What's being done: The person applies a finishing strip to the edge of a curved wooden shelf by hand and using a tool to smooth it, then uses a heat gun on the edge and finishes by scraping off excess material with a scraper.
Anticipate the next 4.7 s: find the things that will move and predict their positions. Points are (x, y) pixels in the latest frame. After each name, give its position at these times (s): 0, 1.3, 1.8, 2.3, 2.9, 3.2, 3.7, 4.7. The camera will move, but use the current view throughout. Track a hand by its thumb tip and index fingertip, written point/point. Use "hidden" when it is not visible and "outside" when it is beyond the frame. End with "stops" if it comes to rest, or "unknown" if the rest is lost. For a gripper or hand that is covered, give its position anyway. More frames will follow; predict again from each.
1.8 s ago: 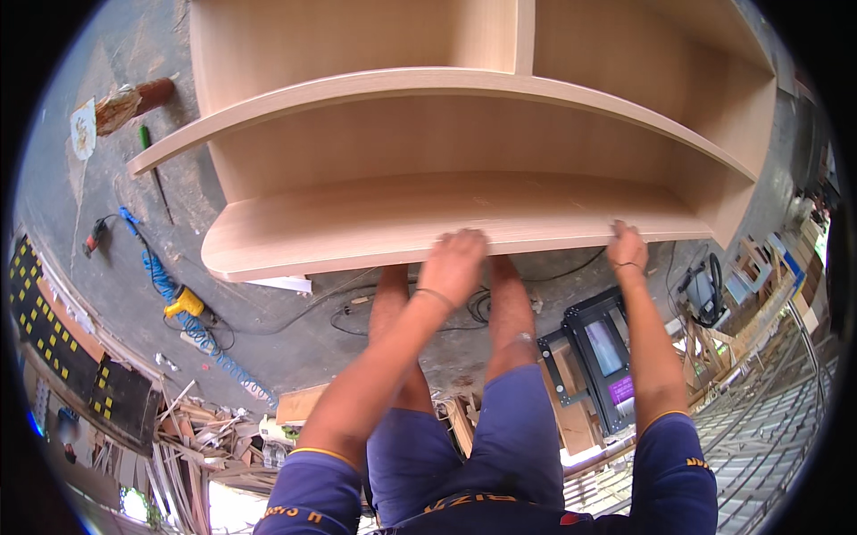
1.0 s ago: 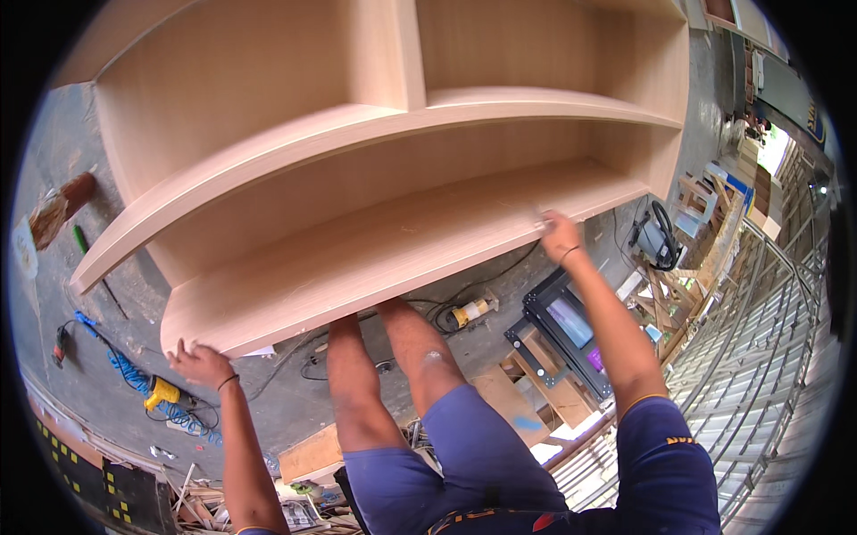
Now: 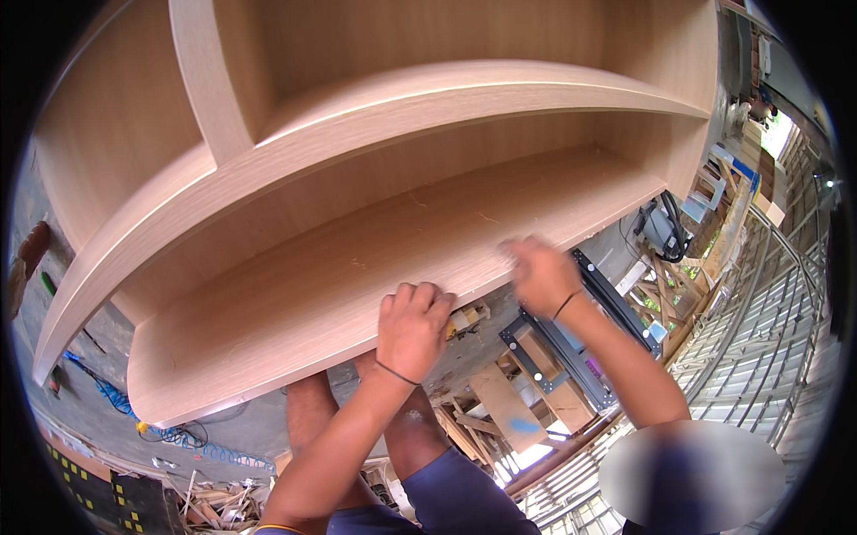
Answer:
thin metal scraper blade: (506, 249) (492, 239) (171, 393) (451, 277) (348, 296) (400, 299) (294, 316) (243, 361)
left hand: (442, 316)/(452, 299) (146, 407)/(140, 406) (144, 374)/(154, 368) (143, 379)/(152, 369) (136, 383)/(148, 371) stops
right hand: (531, 259)/(517, 242) (504, 263)/(495, 237) (191, 410)/(181, 387) (457, 294)/(452, 268) (361, 323)/(358, 297) (407, 319)/(401, 294) (314, 346)/(306, 320) (253, 388)/(245, 357)

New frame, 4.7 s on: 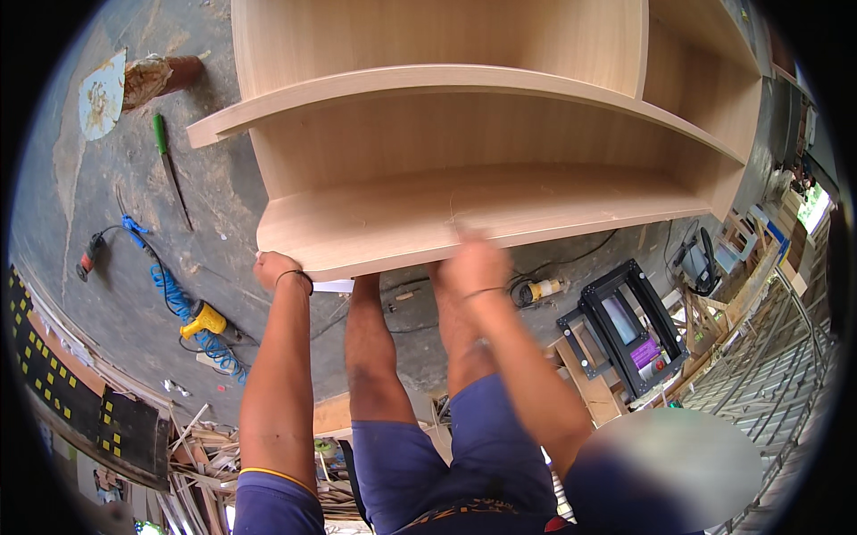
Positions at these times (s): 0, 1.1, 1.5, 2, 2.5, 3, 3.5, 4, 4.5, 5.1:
thin metal scraper blade: (457, 230) (543, 194) (415, 244) (479, 228) (477, 229) (394, 249) (380, 246) (425, 236) (480, 221) (543, 215)
left hand: (260, 255)/(273, 252) (261, 255)/(274, 251) (260, 255)/(273, 253) (262, 256)/(273, 254) (264, 256)/(271, 256) (266, 257)/(271, 258) (267, 255)/(272, 255) (264, 255)/(270, 256) (237, 227)/(231, 239) (273, 17)/(255, 40)
right hand: (459, 254)/(455, 229) (547, 220)/(543, 201) (434, 269)/(425, 246) (484, 253)/(476, 229) (481, 252)/(477, 228) (423, 270)/(417, 248) (416, 261)/(409, 238) (454, 254)/(444, 231) (494, 246)/(487, 222) (539, 234)/(531, 215)

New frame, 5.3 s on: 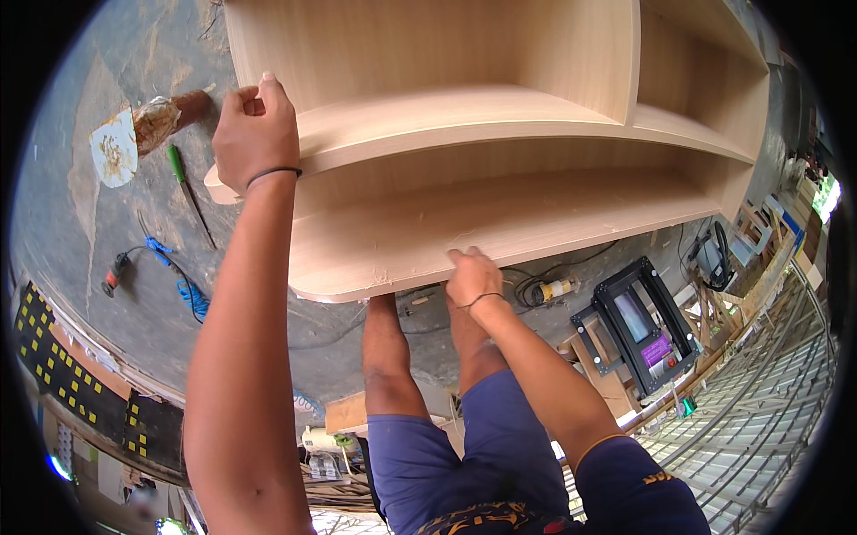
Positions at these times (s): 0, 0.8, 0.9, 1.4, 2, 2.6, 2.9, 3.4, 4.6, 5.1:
thin metal scraper blade: (450, 255) (424, 262) (463, 246) (507, 239) (579, 233) (470, 257) (503, 249) (431, 263) (574, 222) (334, 268)
left hand: (272, 77)/(260, 97) (274, 83)/(260, 105) (274, 82)/(261, 103) (279, 80)/(260, 101) (270, 80)/(251, 101) (266, 82)/(245, 105) (265, 78)/(242, 103) (267, 75)/(244, 102) (270, 74)/(248, 100) (187, 154)/(200, 136)
right hand: (474, 269)/(468, 249) (456, 274)/(448, 253) (478, 264)/(470, 245) (499, 263)/(494, 242) (584, 244)/(579, 233) (482, 270)/(473, 260) (523, 266)/(511, 248) (443, 279)/(438, 267) (565, 241)/(563, 224) (335, 298)/(332, 277)

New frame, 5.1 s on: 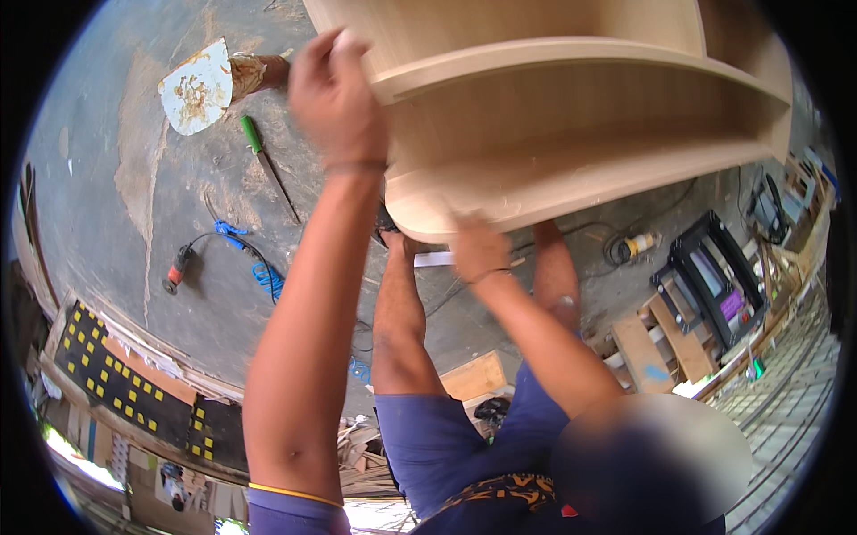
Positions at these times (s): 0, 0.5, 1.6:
thin metal scraper blade: (453, 214) (548, 221) (632, 179)
left hand: (338, 42)/(344, 36) (444, 237)/(442, 210) (418, 233)/(410, 229)
right hand: (456, 246)/(449, 224) (536, 249)/(544, 228) (630, 196)/(632, 176)

